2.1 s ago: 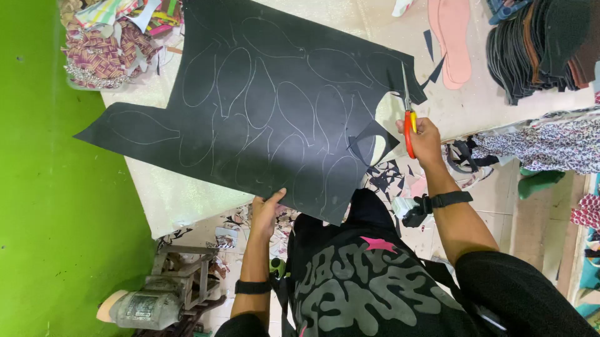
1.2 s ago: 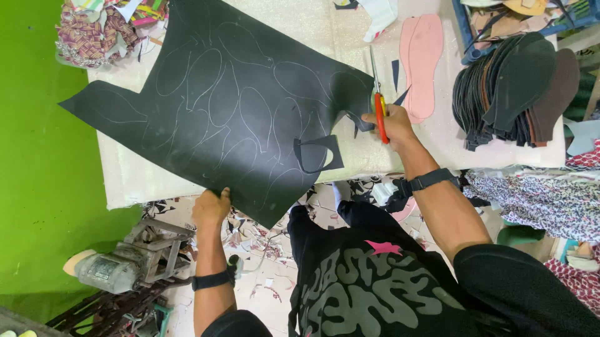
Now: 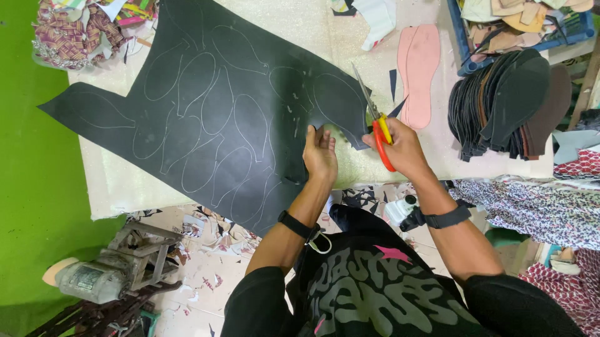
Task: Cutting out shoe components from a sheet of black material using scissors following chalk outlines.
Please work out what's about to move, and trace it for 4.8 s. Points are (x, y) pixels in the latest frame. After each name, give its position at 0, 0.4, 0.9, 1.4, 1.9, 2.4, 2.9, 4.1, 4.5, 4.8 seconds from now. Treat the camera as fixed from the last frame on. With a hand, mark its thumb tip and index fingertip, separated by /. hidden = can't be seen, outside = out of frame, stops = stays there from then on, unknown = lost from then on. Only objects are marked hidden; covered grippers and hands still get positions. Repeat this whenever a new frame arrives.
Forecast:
scissors with orange and yellow handles: (376, 119) (374, 174) (366, 166) (348, 150) (344, 148) (344, 150) (342, 143) (341, 138) (338, 135) (337, 134)
left hand: (309, 129)/(317, 128) (316, 129)/(323, 130) (322, 128)/(326, 134) (321, 131)/(327, 134) (321, 132)/(327, 132) (323, 130)/(329, 132) (324, 133)/(331, 140) stops
right hand: (366, 141)/(377, 137) (372, 195)/(377, 189) (368, 177)/(366, 185) (348, 158)/(343, 169) (342, 158)/(340, 165) (343, 157)/(343, 168) (339, 151)/(339, 159) (339, 142)/(342, 158) (337, 137)/(339, 156) (339, 136)/(338, 153)

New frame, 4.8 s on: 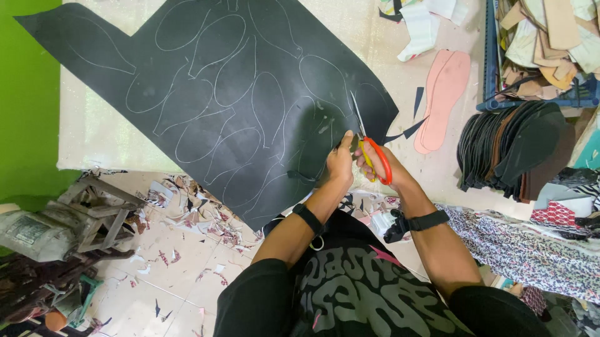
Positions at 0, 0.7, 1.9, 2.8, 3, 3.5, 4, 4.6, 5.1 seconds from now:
scissors with orange and yellow handles: (364, 138) (363, 134) (360, 132) (356, 123) (355, 122) (358, 115) (354, 110) (358, 104) (361, 101)
left hand: (348, 134)/(352, 138) (349, 134)/(353, 143) (345, 130)/(351, 137) (344, 130)/(350, 139) (340, 129)/(347, 135) (327, 135)/(332, 143) (323, 141)/(325, 153) (323, 140)/(325, 156) (322, 143)/(323, 160)
right hand: (366, 140)/(358, 156) (364, 136)/(353, 151) (369, 128)/(348, 151) (360, 121)/(345, 132) (357, 121)/(342, 132) (365, 110)/(341, 133) (359, 107)/(339, 117) (364, 99)/(342, 100) (363, 96)/(341, 98)

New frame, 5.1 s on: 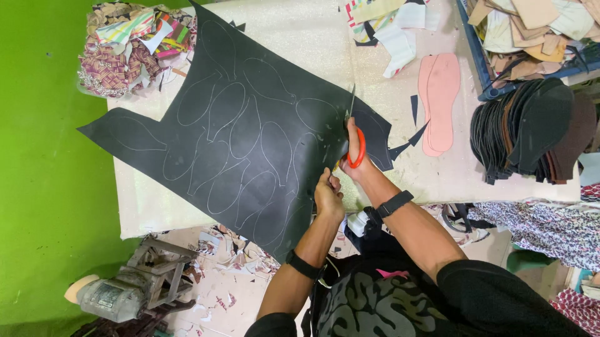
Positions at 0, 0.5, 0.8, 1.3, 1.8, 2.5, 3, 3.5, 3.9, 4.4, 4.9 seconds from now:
scissors with orange and yellow handles: (352, 124) (353, 118) (356, 115) (372, 114) (393, 142) (405, 161) (373, 178) (312, 203) (289, 232) (279, 235) (271, 237)
small black piece with one chalk outline: hidden hidden (372, 125) (372, 125) (376, 127) (415, 133) (257, 178) (122, 213) (98, 235) (88, 248) (85, 249)
left hand: (326, 169)/(330, 184) (326, 170)/(330, 185) (328, 171)/(331, 186) (328, 169)/(334, 182) (375, 157)/(357, 149) (377, 135)/(377, 130) (274, 158)/(265, 141) (203, 166)/(206, 148) (233, 194)/(208, 161) (232, 194)/(220, 177) (229, 195)/(219, 176)
right hand: (352, 119)/(334, 125) (354, 115)/(335, 123) (357, 110)/(335, 123) (376, 110)/(360, 131) (391, 156)/(400, 148) (397, 181)/(400, 171) (370, 198)/(383, 183) (314, 235)/(305, 200) (289, 268)/(282, 225) (278, 264)/(272, 230) (270, 268)/(264, 232)

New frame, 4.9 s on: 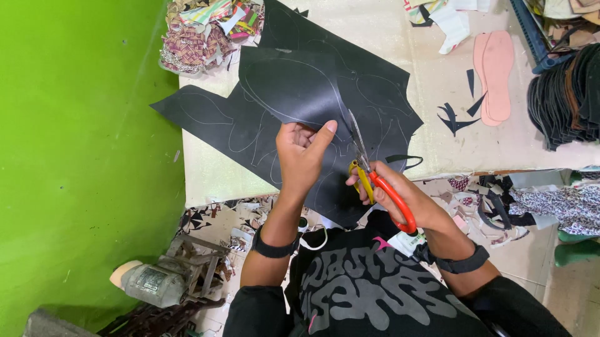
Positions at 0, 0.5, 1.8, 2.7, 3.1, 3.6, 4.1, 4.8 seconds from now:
scissors with orange and yellow handles: (367, 168) (364, 169) (367, 171) (367, 172) (369, 171) (370, 171) (370, 164) (372, 154)
small black piece with one chalk outline: (292, 89) (286, 92) (292, 91) (301, 103) (305, 105) (313, 105) (314, 98) (308, 89)
left hand: (332, 125)/(320, 110) (329, 124)/(319, 109) (333, 129)/(327, 116) (339, 135)/(339, 129) (344, 139)/(345, 136) (348, 141)/(350, 141) (343, 129)/(345, 128) (337, 114)/(342, 121)
right hand: (372, 191)/(352, 171) (369, 193)/(353, 181) (368, 194)/(360, 186) (369, 195)/(357, 186) (371, 196)/(359, 185) (373, 195)/(359, 183) (370, 188)/(359, 174) (381, 176)/(358, 163)

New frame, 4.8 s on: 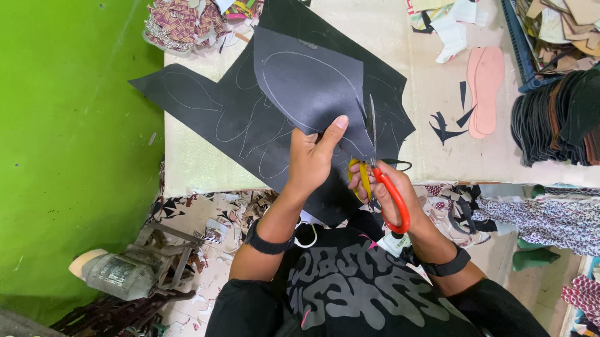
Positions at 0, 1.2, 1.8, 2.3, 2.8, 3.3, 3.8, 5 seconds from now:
scissors with orange and yellow handles: (372, 164) (365, 154) (366, 150) (371, 154) (370, 156) (374, 160) (374, 168) (373, 170)
small black piece with one chalk outline: (313, 91) (308, 84) (312, 84) (315, 85) (313, 90) (314, 96) (319, 102) (322, 112)
left hand: (342, 121)/(346, 128) (336, 114)/(341, 124) (339, 114)/(345, 116) (345, 115)/(351, 117) (344, 122)/(350, 120) (343, 128)/(347, 125) (343, 122)/(341, 115) (348, 134)/(347, 130)
right hand: (381, 188)/(356, 170) (364, 169)/(349, 163) (364, 161)/(348, 157) (365, 162)/(348, 158) (364, 168)/(350, 163) (369, 172)/(358, 170) (374, 186)/(356, 176) (375, 190)/(360, 185)

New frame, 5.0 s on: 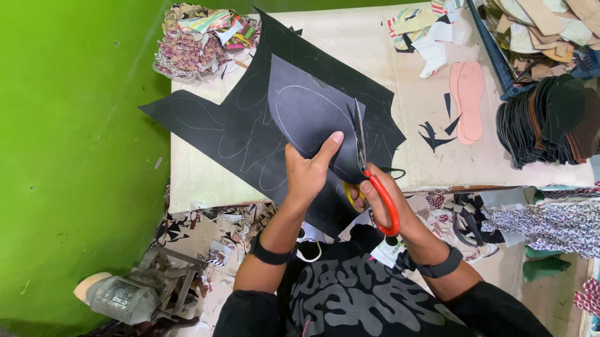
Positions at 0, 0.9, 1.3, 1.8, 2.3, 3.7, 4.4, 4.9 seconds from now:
small black piece with one chalk outline: (314, 117) (318, 122) (320, 125) (321, 126) (323, 128) (329, 139) (330, 140) (330, 144)
left hand: (338, 135)/(337, 132) (341, 142)/(341, 138) (342, 146)/(342, 143) (342, 148)/(340, 145) (341, 153)/(339, 150) (346, 162)/(344, 154) (342, 164)/(341, 156) (342, 169)/(340, 162)
right hand: (365, 185)/(353, 185) (370, 187)/(368, 193) (373, 188)/(366, 189) (374, 190)/(364, 191) (373, 190)/(360, 191) (371, 189)/(364, 189) (374, 186)/(366, 191) (369, 187)/(361, 187)

